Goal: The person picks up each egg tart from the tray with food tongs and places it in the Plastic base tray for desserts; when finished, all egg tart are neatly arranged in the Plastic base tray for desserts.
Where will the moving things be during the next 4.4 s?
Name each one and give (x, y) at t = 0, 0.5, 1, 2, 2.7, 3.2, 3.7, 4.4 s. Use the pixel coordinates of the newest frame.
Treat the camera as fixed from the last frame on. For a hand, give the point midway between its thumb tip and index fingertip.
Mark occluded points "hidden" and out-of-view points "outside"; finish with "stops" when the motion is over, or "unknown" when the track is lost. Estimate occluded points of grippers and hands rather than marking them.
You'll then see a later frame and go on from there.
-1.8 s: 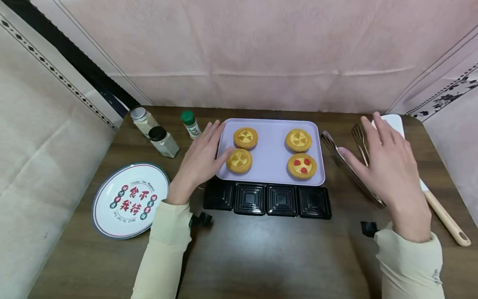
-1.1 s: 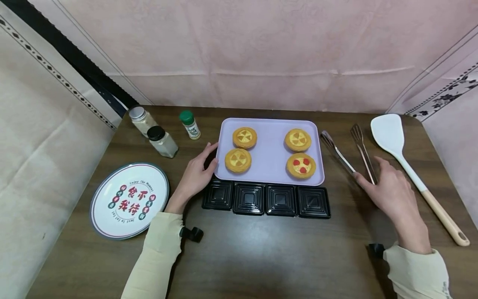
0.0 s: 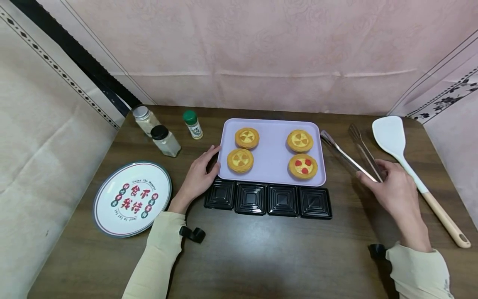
metal food tongs: (359, 159) (355, 146) (292, 142) (280, 147) (278, 148) (277, 146) (265, 171) (260, 192)
egg tart with yellow fruit: (247, 139) (247, 139) (247, 139) (247, 139) (247, 138) (245, 136) (220, 169) (218, 198)
right hand: (366, 167) (362, 152) (304, 150) (286, 152) (282, 154) (284, 153) (279, 175) (275, 190)

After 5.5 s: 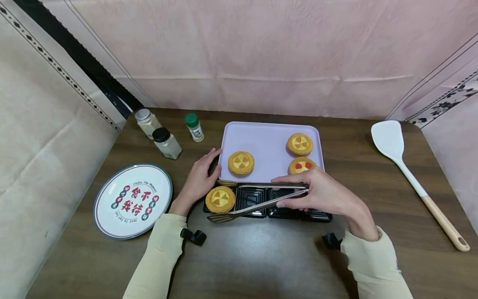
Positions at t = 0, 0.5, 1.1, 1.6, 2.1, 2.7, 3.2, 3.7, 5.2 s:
metal food tongs: (261, 196) (282, 176) (333, 153) (335, 154) (334, 156) (334, 158) (333, 156) (329, 152) (298, 197)
egg tart with yellow fruit: (300, 145) (300, 145) (300, 145) (300, 145) (300, 145) (301, 145) (300, 144) (296, 141) (252, 200)
right hand: (274, 195) (296, 178) (338, 157) (341, 157) (339, 160) (338, 161) (336, 159) (333, 156) (310, 198)

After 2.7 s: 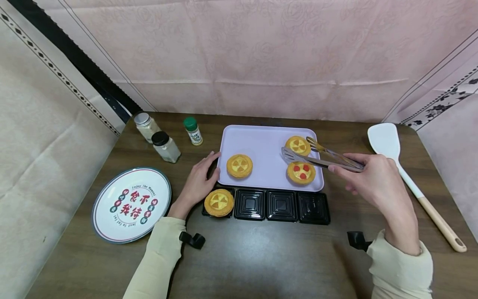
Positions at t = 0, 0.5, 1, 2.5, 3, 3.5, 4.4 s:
metal food tongs: (331, 159) (330, 158) (326, 154) (296, 198) (295, 200) (292, 190) (282, 171)
egg tart with yellow fruit: (298, 147) (298, 146) (293, 143) (251, 202) stops
right hand: (334, 162) (333, 161) (330, 158) (308, 199) (306, 200) (305, 191) (291, 173)

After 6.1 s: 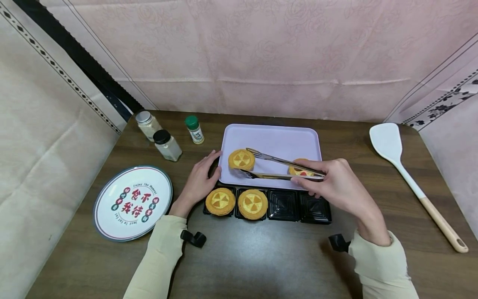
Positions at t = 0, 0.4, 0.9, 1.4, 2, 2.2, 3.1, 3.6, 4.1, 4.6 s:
metal food tongs: (282, 169) (303, 170) (343, 203) (349, 217) (352, 197) (353, 190) (349, 191) (346, 192) stops
egg tart with yellow fruit: (241, 161) (254, 156) (281, 185) (286, 203) stops
right hand: (292, 172) (314, 176) (359, 208) (367, 222) (367, 204) (365, 197) (358, 199) (353, 201) stops

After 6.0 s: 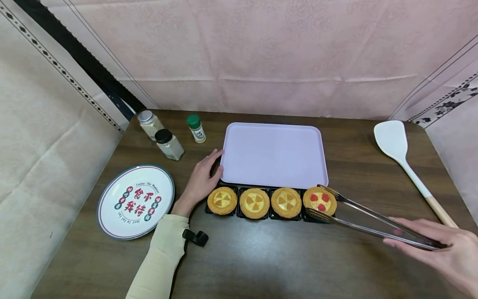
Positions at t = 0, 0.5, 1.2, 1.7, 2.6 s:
metal food tongs: (379, 223) (377, 223) (391, 180) (387, 176) (375, 178)
right hand: (392, 236) (390, 234) (397, 190) (395, 185) (380, 196)

